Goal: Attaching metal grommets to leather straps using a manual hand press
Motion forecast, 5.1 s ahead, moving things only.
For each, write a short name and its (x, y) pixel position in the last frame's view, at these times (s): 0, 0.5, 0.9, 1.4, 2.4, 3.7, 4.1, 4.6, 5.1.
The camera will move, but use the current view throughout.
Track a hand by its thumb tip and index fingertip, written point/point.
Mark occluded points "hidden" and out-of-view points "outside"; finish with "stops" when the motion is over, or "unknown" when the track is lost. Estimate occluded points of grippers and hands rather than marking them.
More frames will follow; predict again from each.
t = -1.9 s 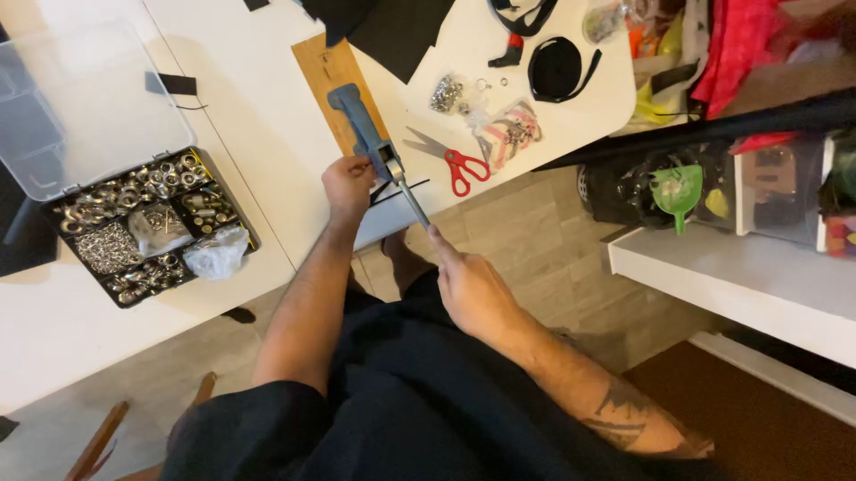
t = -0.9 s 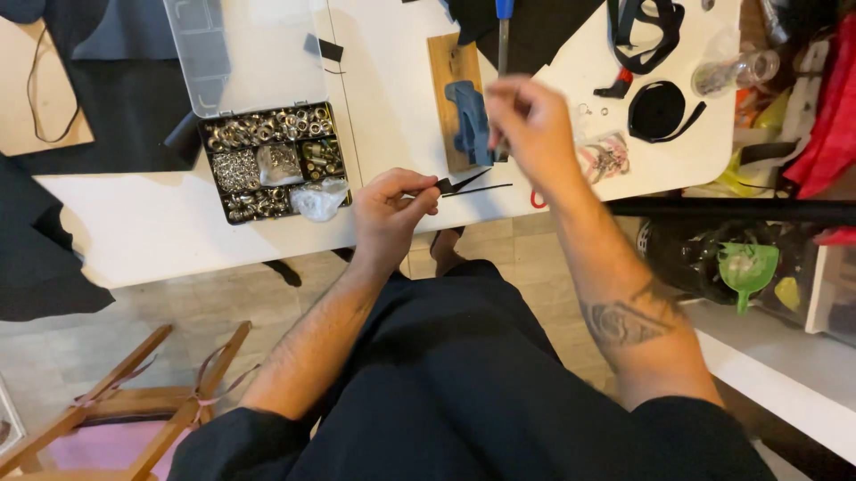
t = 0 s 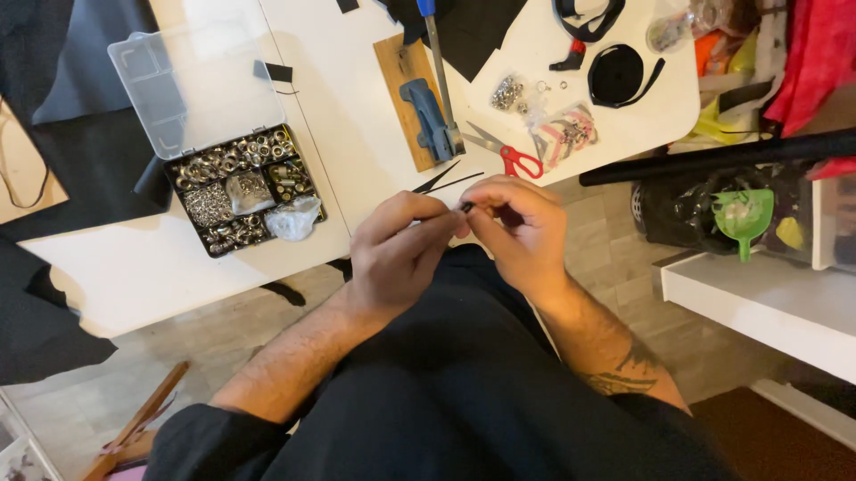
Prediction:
short black leather strip with punched holes: (467, 207) (464, 220) (484, 217) (501, 217) (503, 198) (506, 222) (514, 205) (496, 208) (497, 187)
left hand: (456, 218)/(467, 218) (451, 217)/(459, 207) (457, 217)/(467, 206) (480, 241)/(479, 206) (492, 202)/(492, 193) (489, 221)/(490, 182) (495, 224)/(487, 192) (480, 221)/(467, 209) (482, 195)/(483, 173)
right hand: (463, 205)/(466, 199) (480, 209)/(481, 194) (500, 211)/(488, 205) (506, 206)/(500, 214) (498, 209)/(505, 203) (502, 224)/(511, 230) (533, 218)/(533, 213) (493, 195)/(499, 197) (554, 150)/(557, 145)

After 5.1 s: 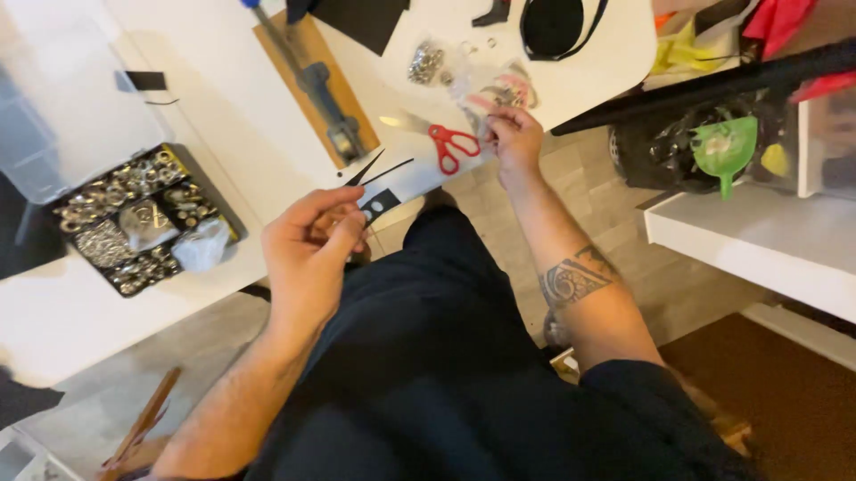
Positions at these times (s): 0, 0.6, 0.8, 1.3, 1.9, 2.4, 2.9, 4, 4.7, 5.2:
short black leather strip with punched holes: (377, 206) (431, 162) (434, 162) (435, 143) (377, 204) (360, 221) (363, 213) (386, 206) (390, 216) (386, 223)
small silver grommet: (491, 43) (494, 38) (493, 36) (466, 82) (395, 201) (346, 236) (351, 233) (376, 226) (375, 232) (376, 254)
left hand: (361, 218)/(356, 193) (421, 173)/(416, 159) (424, 168)/(419, 156) (425, 137)/(426, 126) (380, 210)/(364, 192) (369, 225)/(352, 219) (367, 215)/(349, 216) (385, 210)/(368, 207) (387, 220)/(371, 207) (385, 229)/(372, 220)
right hand: (489, 119)/(491, 112) (488, 55)/(487, 43) (488, 54)/(489, 47) (453, 152)/(448, 140) (413, 194)/(412, 177) (375, 215)/(372, 203) (372, 211)/(373, 199) (397, 211)/(393, 188) (389, 197)/(391, 197) (383, 219)/(397, 214)

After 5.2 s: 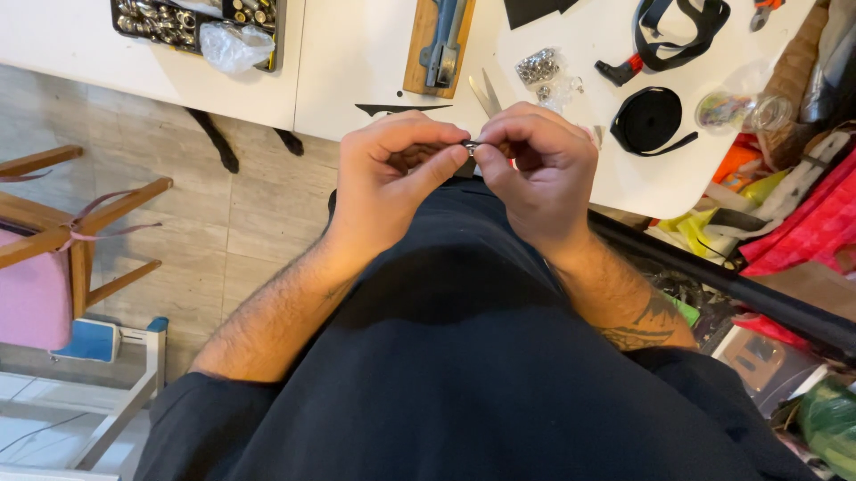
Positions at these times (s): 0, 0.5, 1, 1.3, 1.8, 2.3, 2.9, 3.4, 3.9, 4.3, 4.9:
short black leather strip with punched holes: (469, 144) (467, 159) (461, 161) (469, 183) (460, 211) (455, 194) (448, 177) (469, 170) (459, 170) (425, 170) (416, 173)
left hand: (463, 148)/(461, 131) (462, 157)/(457, 151) (456, 155)/(451, 155) (451, 185)/(462, 185) (438, 236)/(451, 229) (453, 222)/(450, 233) (443, 179)/(437, 196) (472, 175)/(455, 190) (460, 178)/(452, 182) (425, 176)/(423, 189) (415, 182)/(415, 195)
right hand: (470, 138)/(483, 144) (468, 158)/(478, 154) (462, 160)/(476, 156) (459, 185)/(473, 171) (464, 227)/(465, 208) (465, 215)/(458, 213) (457, 198)/(461, 198) (472, 179)/(474, 184) (475, 168)/(468, 175) (522, 118)/(516, 122) (544, 103)/(559, 92)

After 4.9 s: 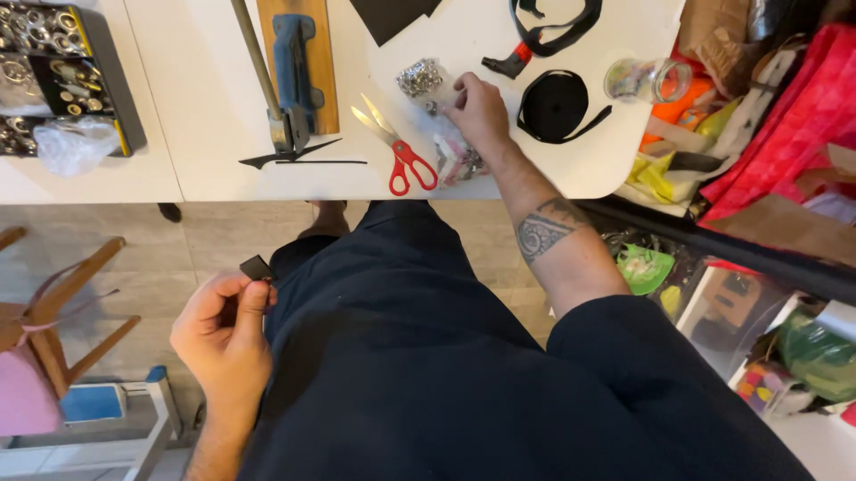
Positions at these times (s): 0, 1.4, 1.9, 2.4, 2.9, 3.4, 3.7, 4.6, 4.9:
short black leather strip with punched holes: (255, 269) (271, 257) (270, 260) (268, 258) (329, 232) hidden hidden hidden hidden
left hand: (257, 278)/(259, 293) (272, 267)/(276, 283) (273, 269)/(275, 286) (270, 266)/(274, 284) (329, 238)/(323, 244) (414, 161)/(415, 150) (413, 166)/(411, 152) (420, 173)/(419, 159) (421, 171)/(418, 161)
right hand: (439, 110)/(452, 95) (446, 113)/(453, 101) (457, 105)/(455, 98) (450, 103)/(453, 93) (445, 102)/(442, 88) (441, 96)/(443, 88) (452, 92)/(454, 85) (447, 85)/(445, 85) (450, 95)/(448, 85)

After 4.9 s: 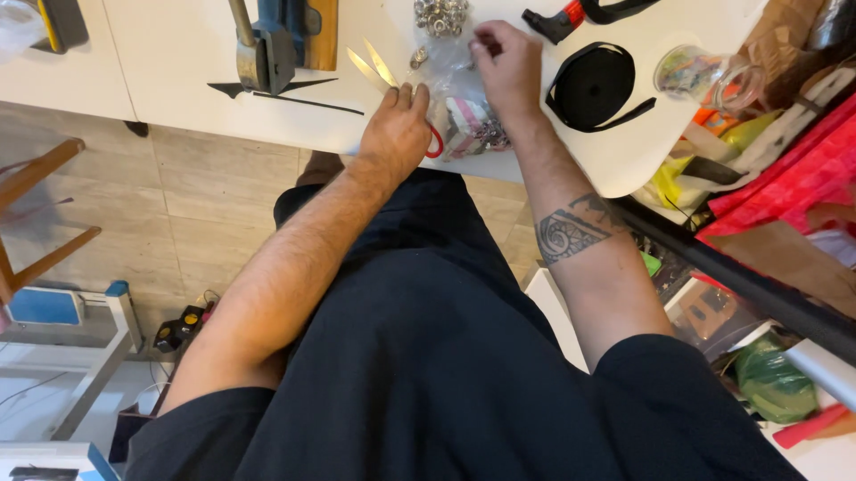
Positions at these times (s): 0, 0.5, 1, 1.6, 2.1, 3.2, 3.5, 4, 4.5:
short black leather strip with punched holes: hidden hidden hidden hidden (440, 58) (404, 37) (400, 47) (419, 32) (414, 44)
clear plastic bag of silver grommets: (441, 31) (427, 35) (430, 34) (429, 28) (442, 25) (429, 37) (426, 38) (436, 43) (423, 47)
left hand: (421, 130)/(419, 116) (393, 106)/(391, 88) (400, 115)/(398, 102) (420, 98)/(419, 94) (428, 55)/(432, 62) (403, 48)/(401, 54) (400, 55)/(402, 61) (419, 42)/(418, 49) (409, 55)/(405, 61)
right hand: (472, 44)/(471, 30) (455, 44)/(445, 32) (438, 56)/(448, 28) (452, 47)/(453, 27) (444, 53)/(457, 35) (429, 61)/(438, 61) (441, 51)/(445, 59) (451, 62)/(448, 53) (445, 50)/(440, 53)

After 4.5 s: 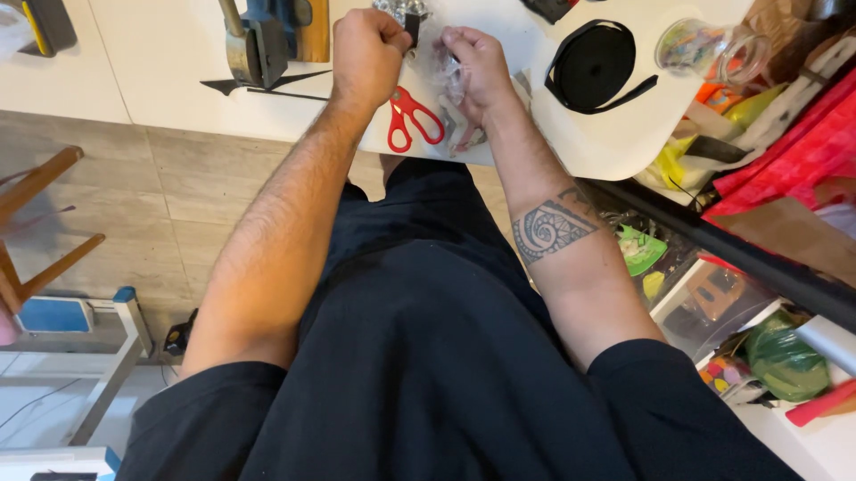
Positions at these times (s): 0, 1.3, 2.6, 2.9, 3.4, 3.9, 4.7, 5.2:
clear plastic bag of silver grommets: (421, 29) (421, 37) (419, 39) (423, 36) (421, 36) (418, 32) (410, 27) (399, 20)
right hand: (444, 32)/(439, 36) (422, 47)/(423, 47) (422, 55)/(423, 58) (419, 59)/(421, 54) (421, 55)/(431, 48) (432, 43)/(435, 40) (438, 45)/(445, 44) (459, 43)/(455, 44)

